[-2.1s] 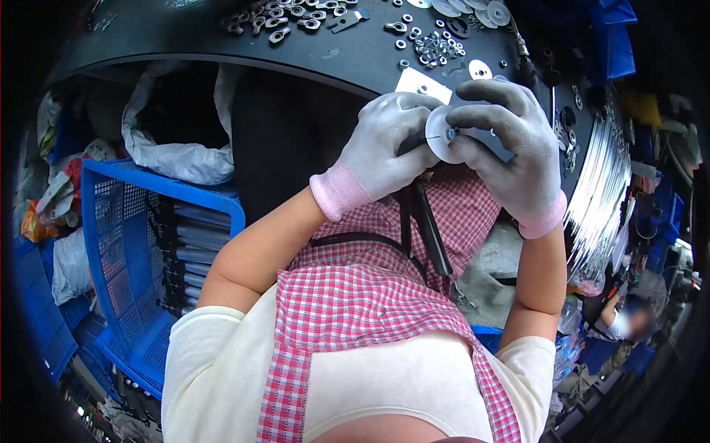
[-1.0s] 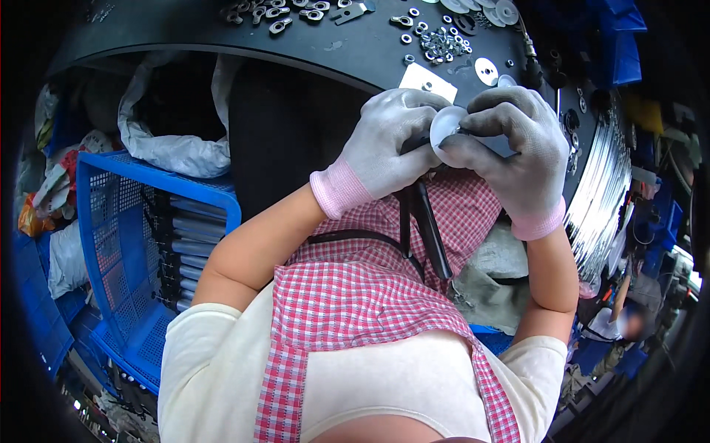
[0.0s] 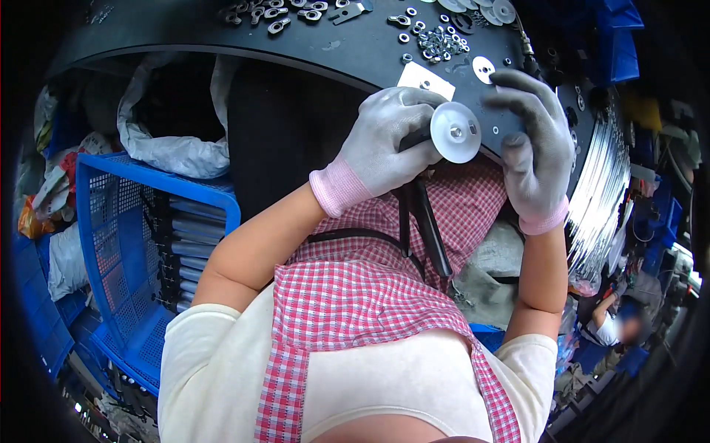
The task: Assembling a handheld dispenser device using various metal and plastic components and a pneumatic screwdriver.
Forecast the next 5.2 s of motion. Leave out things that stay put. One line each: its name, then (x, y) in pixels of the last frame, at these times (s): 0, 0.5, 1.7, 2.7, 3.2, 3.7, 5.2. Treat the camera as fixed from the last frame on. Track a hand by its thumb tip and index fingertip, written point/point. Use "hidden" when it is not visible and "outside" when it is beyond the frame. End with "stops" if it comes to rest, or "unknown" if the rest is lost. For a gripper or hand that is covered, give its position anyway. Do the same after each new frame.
black dispenser handle with plunger rod: (419, 166) (422, 162) (418, 170) (421, 167) (418, 170) (417, 169) (604, 340)
left hand: (439, 148)/(446, 120) (451, 155)/(455, 107) (476, 186)/(464, 103) (445, 152)/(449, 72) (441, 143)/(443, 91) (444, 141)/(440, 96) (364, 232)/(346, 227)
right hand: (485, 140)/(489, 88) (472, 147)/(474, 122) (466, 140)/(477, 123) (472, 145)/(479, 89) (468, 163)/(452, 98) (467, 166)/(457, 106) (641, 344)/(657, 307)

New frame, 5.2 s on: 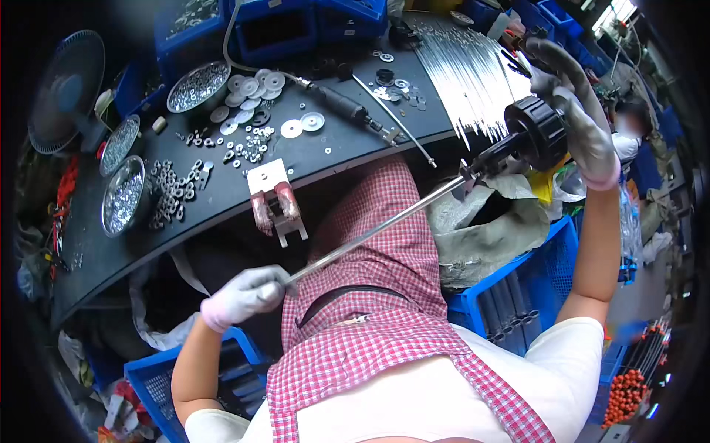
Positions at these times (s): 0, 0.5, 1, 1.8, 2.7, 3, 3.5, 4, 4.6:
black dispenser handle with plunger rod: (513, 142) (443, 90) (338, 164) (346, 176) (358, 227) (374, 220) (397, 175) (390, 156) (399, 190)
white plastic plunger disc: hidden (470, 37) hidden hidden (558, 102) (579, 123) hidden hidden hidden
aluminium barrel tube: hidden hidden hidden (462, 386) (595, 134) (601, 120) (515, 122) (506, 136) (526, 153)
left hand: (281, 280)/(283, 289) (331, 269)/(335, 290) (313, 211)/(302, 190) (340, 193)/(333, 208) (334, 248)/(346, 229) (347, 243)/(349, 225) (374, 182)/(383, 188) (396, 165)/(391, 97) (436, 191)/(444, 111)
right hand: (569, 87)/(544, 54) (412, 130)/(460, 100) (377, 240)/(389, 194) (461, 396)/(464, 385) (639, 156)/(625, 138) (617, 115)/(601, 98) (523, 130)/(489, 101) (454, 136)/(421, 135) (451, 167)/(437, 133)

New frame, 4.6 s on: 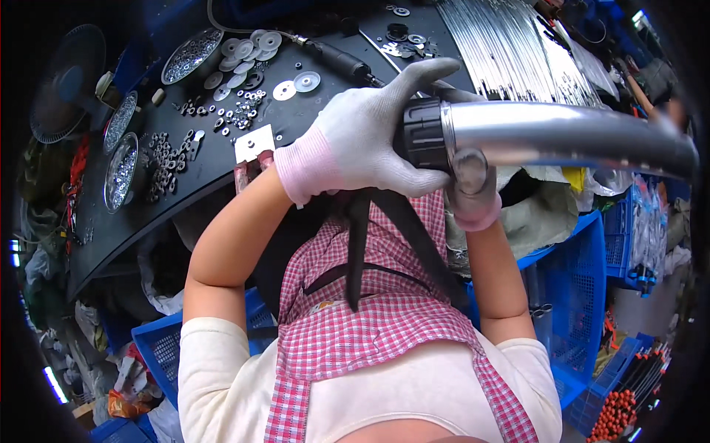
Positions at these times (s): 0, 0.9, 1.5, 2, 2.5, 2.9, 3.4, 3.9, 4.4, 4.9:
black dispenser handle with plunger rod: (383, 166) (236, 229) (238, 236) (196, 236) (204, 253) (208, 245) (186, 269) (131, 342) (174, 405) (248, 389)
aluminium barrel tube: (560, 133) (355, 95) (412, 196) (426, 228) (425, 274) (430, 243) (305, 234) (136, 304) (202, 379) (297, 378)
black ribbed end cap: hidden hidden (552, 198) (568, 231) (570, 280) (570, 238) (580, 198) (187, 183) (227, 347) (338, 370)
left hand: (433, 170)/(448, 65) (244, 224)/(234, 169) (251, 242)/(256, 191) (208, 253)/(230, 210) (205, 272)/(235, 233) (221, 261)/(242, 224) (199, 278)/(224, 241) (140, 337)/(110, 324) (179, 403)/(168, 407) (268, 382)/(268, 391)
right hand: (452, 139)/(440, 93) (508, 193)/(511, 187) (576, 200)/(537, 172) (533, 256)/(573, 223) (604, 286)/(540, 220) (575, 295)/(568, 170) (545, 220)/(523, 144) (193, 220)/(155, 123) (230, 357)/(205, 339) (276, 370)/(262, 370)

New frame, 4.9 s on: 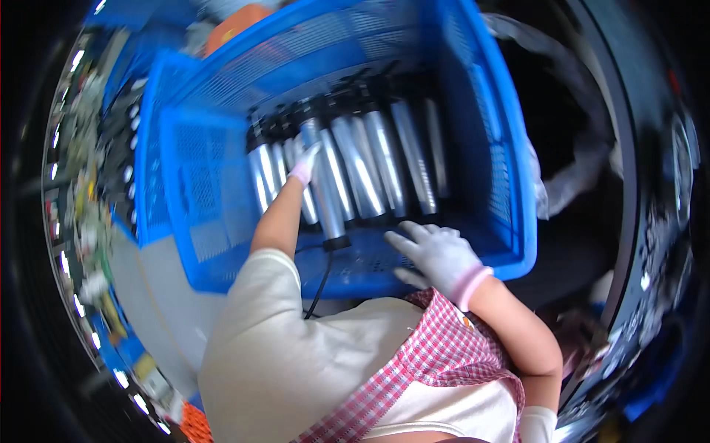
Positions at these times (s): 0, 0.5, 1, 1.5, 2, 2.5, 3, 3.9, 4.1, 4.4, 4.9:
black dispenser handle frame: hidden hidden hidden (634, 278) (623, 299) (629, 234) (651, 353) (628, 356) (627, 352) (628, 351) (636, 367)
small coil spring: hidden hidden hidden hidden hidden hidden (637, 374) (607, 367) (606, 363) (607, 361) (617, 380)
flat metal release lever: hidden hidden hidden hidden hidden hidden hidden hidden hidden (574, 401) (605, 394)
left hand: (318, 144)/(300, 135) (531, 80)/(536, 73) (491, 91)/(497, 91) (638, 315)/(649, 281) (627, 318)/(636, 282) (622, 236)/(638, 211) (636, 369)/(645, 347) (608, 363)/(619, 362) (608, 358)/(617, 357) (607, 358)/(617, 355) (616, 375)/(626, 370)
right hand: (402, 270)/(394, 233) (517, 321)/(527, 304) (530, 352)/(542, 341) (578, 321)/(595, 295) (591, 334)/(593, 331) (669, 219)/(668, 215) (631, 377)/(634, 378) (580, 410)/(574, 412) (576, 403)/(570, 409) (575, 402)/(581, 400) (602, 406)/(608, 405)

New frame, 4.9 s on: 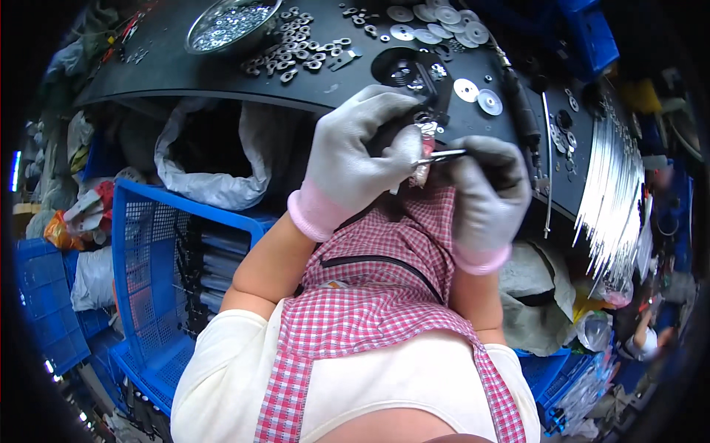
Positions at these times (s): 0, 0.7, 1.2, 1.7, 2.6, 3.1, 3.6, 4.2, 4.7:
black dispenser handle frame: (413, 86) (386, 79) (317, 132) (261, 141) (259, 144) (260, 147) (337, 125) (401, 126) (407, 125)
flat metal release lever: (442, 155) (406, 128) (329, 162) (277, 162) (275, 162) (279, 158) hidden hidden hidden
small metal drive plate: hidden hidden hidden hidden (386, 18) (336, 34) (292, 172) (411, 137) hidden
left hand: (406, 133)/(414, 108) (387, 123)/(390, 101) (346, 189)/(321, 132) (292, 180)/(268, 151) (287, 182)/(265, 154) (283, 174)/(261, 144) (353, 175)/(354, 157) (385, 191)/(406, 134) (385, 190)/(410, 134)
right hand: (471, 159)/(485, 141) (399, 137)/(429, 67) (349, 124)/(345, 67) (353, 45)/(349, 33) (382, 17)/(385, 17) (347, 23)/(342, 27) (304, 168)/(289, 147) (424, 145)/(423, 130) (418, 145)/(421, 131)

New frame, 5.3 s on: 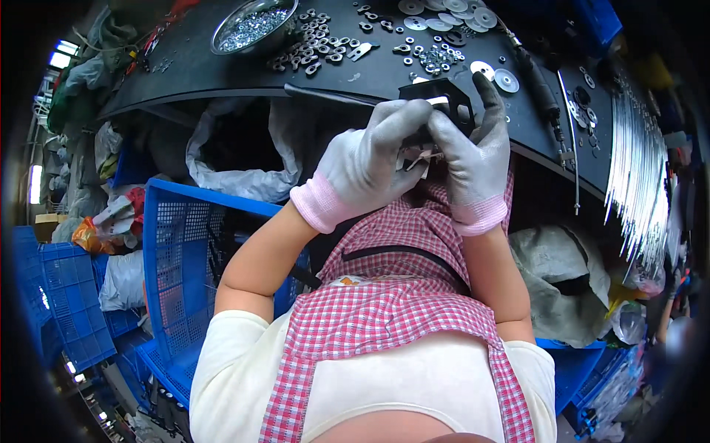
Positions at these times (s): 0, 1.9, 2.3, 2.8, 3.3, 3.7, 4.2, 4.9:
black dispenser handle frame: (438, 109) (376, 87) (428, 98) (302, 105) (317, 100) (305, 102) (329, 110) (369, 119)
flat metal release lever: hidden (324, 109) (377, 111) (275, 127) (290, 122) (280, 126) (303, 131) (336, 136)
steel rod with nut: (572, 138) (630, 138) (618, 127) (606, 141) (601, 127) (602, 133) stops
left hand: (415, 168)/(422, 107) (284, 145)/(373, 77) (326, 145)/(425, 108) (254, 142)/(293, 113) (268, 129)/(302, 116) (259, 134)/(295, 113) (282, 140)/(317, 106) (313, 142)/(356, 122)
right hand: (434, 115)/(475, 77) (680, 157)/(662, 145) (672, 149)/(650, 139) (606, 137)/(604, 144) (598, 122)/(602, 128) (612, 130)/(615, 134) (614, 138)/(617, 141) (621, 164)/(627, 172)

